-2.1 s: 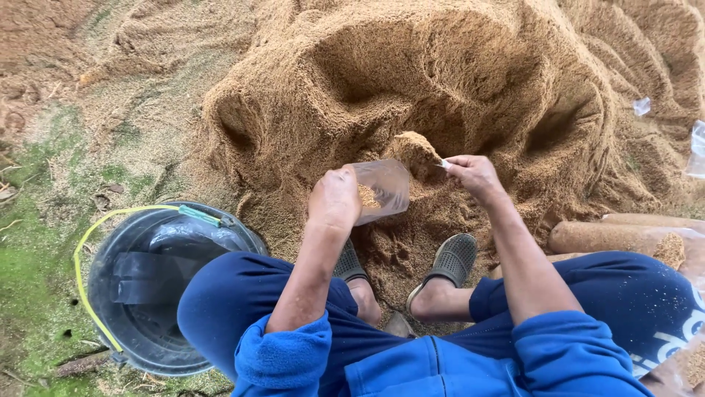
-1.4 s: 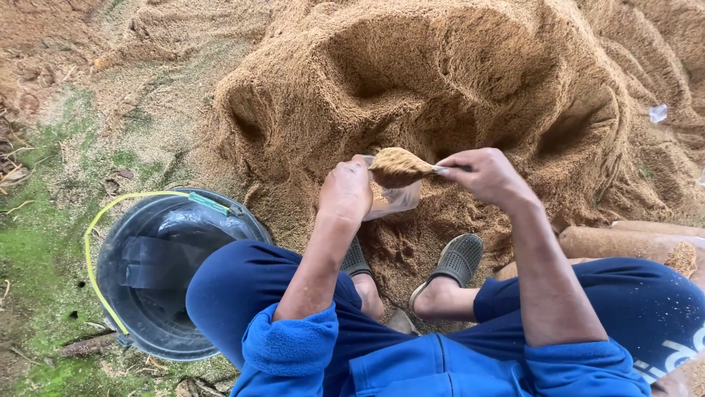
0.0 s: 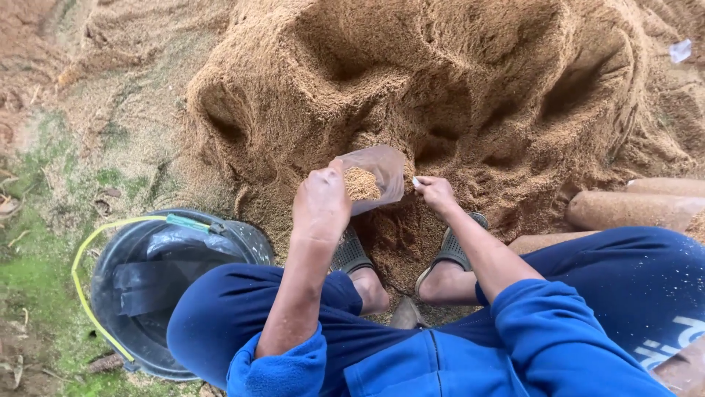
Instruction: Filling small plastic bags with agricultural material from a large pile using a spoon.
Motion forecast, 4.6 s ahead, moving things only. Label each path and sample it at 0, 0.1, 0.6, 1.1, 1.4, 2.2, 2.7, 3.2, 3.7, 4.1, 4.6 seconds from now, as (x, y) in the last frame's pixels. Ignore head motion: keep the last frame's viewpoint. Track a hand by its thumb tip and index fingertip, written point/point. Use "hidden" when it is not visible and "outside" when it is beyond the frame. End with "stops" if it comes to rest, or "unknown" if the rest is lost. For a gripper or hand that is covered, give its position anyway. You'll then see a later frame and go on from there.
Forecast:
white plastic spoon: (410, 176) (408, 173) (429, 146) (441, 156) (393, 165) (483, 159) (418, 187) (406, 175) (430, 153) (442, 149) (386, 175)
left hand: (328, 192)/(338, 184) (327, 192)/(337, 181) (332, 179)/(350, 177) (334, 175)/(334, 184) (336, 175)/(335, 180) (342, 192)/(328, 199) (339, 193)/(327, 202) (347, 191)/(331, 203) (332, 189)/(330, 198) (335, 193)/(334, 195) (335, 194)/(335, 193)
right hand: (415, 187)/(413, 179) (416, 186)/(413, 178) (444, 160)/(439, 148) (467, 166)/(457, 154) (416, 168)/(409, 171) (489, 177)/(486, 173) (419, 204)/(417, 195) (409, 186)/(408, 178) (441, 169)/(438, 158) (466, 167)/(459, 153) (413, 182)/(405, 181)

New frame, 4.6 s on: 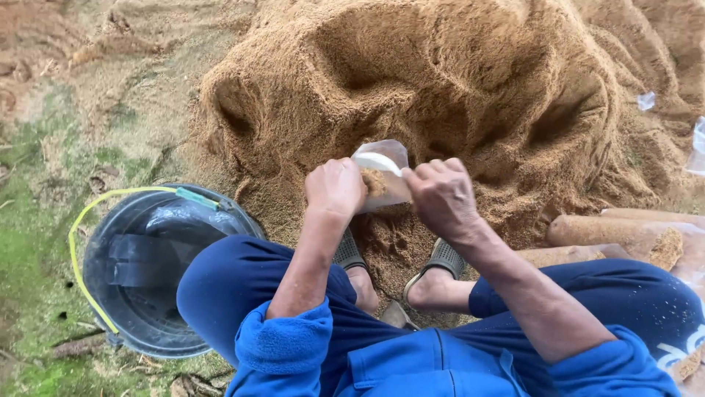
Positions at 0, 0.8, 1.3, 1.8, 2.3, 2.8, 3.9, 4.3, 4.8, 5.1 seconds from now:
white plastic spoon: (395, 170) (447, 154) (407, 159) (436, 140) (428, 152) (448, 125) (408, 177) (442, 151) (438, 156) (398, 168)
right hand: (420, 179)/(412, 178) (454, 168)/(451, 163) (416, 171)/(414, 165) (451, 153)/(445, 145) (453, 163)/(445, 155) (470, 140)/(467, 135) (414, 188)/(411, 182) (455, 164)/(449, 156) (461, 166)/(454, 160) (418, 170)/(416, 175)

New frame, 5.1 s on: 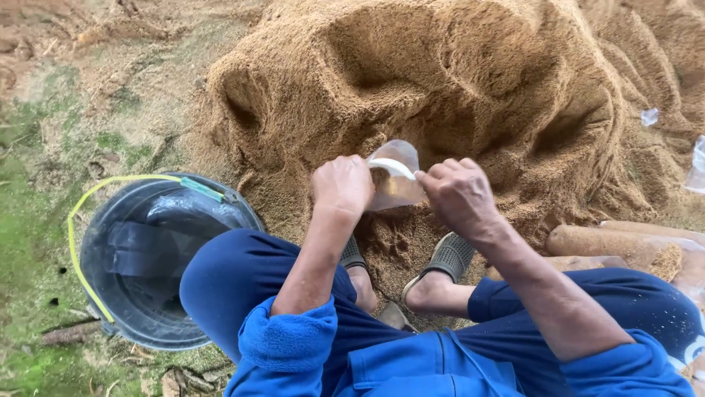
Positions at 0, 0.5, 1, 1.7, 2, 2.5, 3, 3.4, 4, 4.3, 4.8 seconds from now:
white plastic spoon: (407, 173) (386, 180) (390, 177) (462, 154) (436, 215) (412, 186) (424, 168) (460, 140) (411, 166) (455, 138) (459, 152)
left hand: (355, 174)/(355, 180) (355, 180)/(353, 187) (354, 180)/(351, 189) (355, 174)/(347, 179) (368, 179)/(348, 177) (378, 175)/(356, 179) (366, 182)/(354, 188) (355, 173)/(353, 180) (353, 166)/(355, 175) (353, 166)/(356, 177) (358, 172)/(358, 187)
right hand: (427, 176)/(424, 181) (407, 182)/(404, 186) (412, 178)/(410, 183) (485, 173)/(481, 163) (449, 225)/(449, 223) (412, 197)/(410, 189) (430, 180)/(430, 173) (478, 155)/(475, 142) (435, 174)/(427, 177) (484, 149)/(479, 141) (464, 171)/(460, 165)

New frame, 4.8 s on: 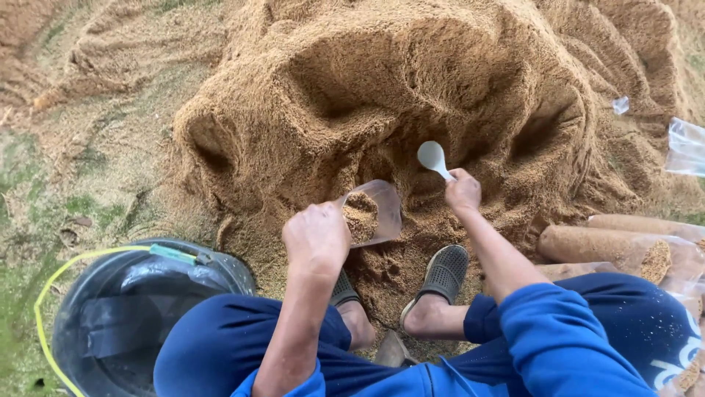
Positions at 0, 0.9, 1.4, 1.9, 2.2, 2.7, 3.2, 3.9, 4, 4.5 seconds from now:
white plastic spoon: (438, 164) (424, 158) (408, 192) (385, 219) (414, 179) (457, 173) (395, 195) (411, 164) (424, 158) (397, 166)
left hand: (327, 219)/(330, 231) (330, 216)/(332, 220) (332, 209)/(336, 215) (330, 208)/(335, 215) (324, 210)/(330, 220) (331, 209)/(330, 222) (344, 214)/(329, 221) (339, 224)/(328, 231) (341, 224)/(330, 233) (346, 220)/(334, 230)
right hand: (445, 183)/(441, 177) (448, 173)/(440, 160) (439, 194)/(426, 189) (408, 217)/(406, 221) (445, 183)/(435, 177) (464, 191)/(461, 185) (395, 204)/(393, 194) (429, 179)/(419, 173) (439, 177)/(432, 168) (401, 180)/(395, 167)

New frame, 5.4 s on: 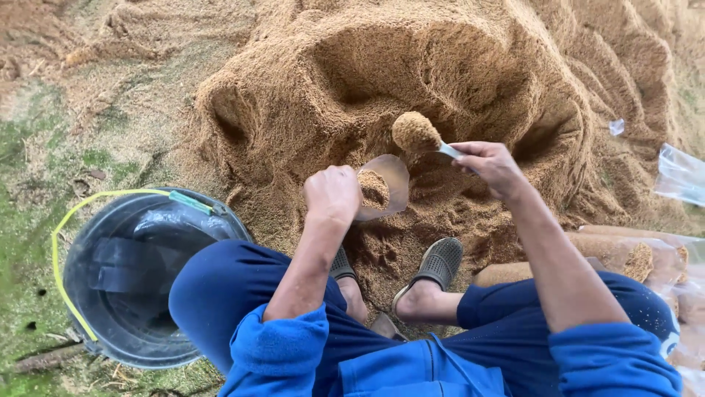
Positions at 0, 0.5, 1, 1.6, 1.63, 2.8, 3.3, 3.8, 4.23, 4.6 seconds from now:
clear plastic bag of brown husks: (379, 187) (380, 192) (364, 187) (361, 190) (361, 190) (350, 185) (353, 194) stops
white plastic spoon: (437, 146) (395, 183) (393, 182) (382, 157) (379, 160) (366, 144) (426, 176) (389, 198) (410, 172) (417, 157)
left hand: (345, 184)/(344, 192) (343, 184)/(346, 193) (321, 182)/(323, 192) (316, 181)/(319, 192) (317, 182)/(320, 193) (311, 180)/(310, 189) (336, 191)/(320, 181) (323, 187)/(317, 188) (314, 192)/(313, 194) (313, 187)/(314, 190)
right hand: (461, 163)/(451, 147) (423, 190)/(410, 187) (419, 194)/(416, 194) (390, 179)/(396, 189) (386, 179)/(394, 189) (385, 177)/(390, 186) (436, 187)/(434, 192) (396, 208)/(393, 207) (424, 180)/(420, 180) (438, 168)/(431, 164)

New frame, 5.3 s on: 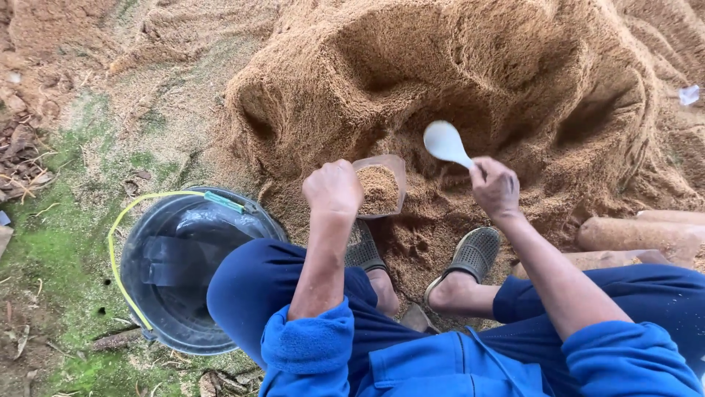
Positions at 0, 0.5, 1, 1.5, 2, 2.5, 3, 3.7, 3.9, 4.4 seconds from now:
white plastic spoon: (457, 153) (411, 192) (431, 170) (440, 147) (401, 164) (388, 176) (448, 145) (413, 173) (423, 174) (444, 134)
right hand: (471, 167)/(469, 168) (418, 206)/(415, 204) (441, 184)/(438, 181) (461, 164)/(456, 157) (431, 174)/(425, 180) (412, 186)/(408, 190) (479, 158)/(473, 149) (416, 184)/(418, 174) (431, 183)/(432, 174) (466, 147)/(464, 134)

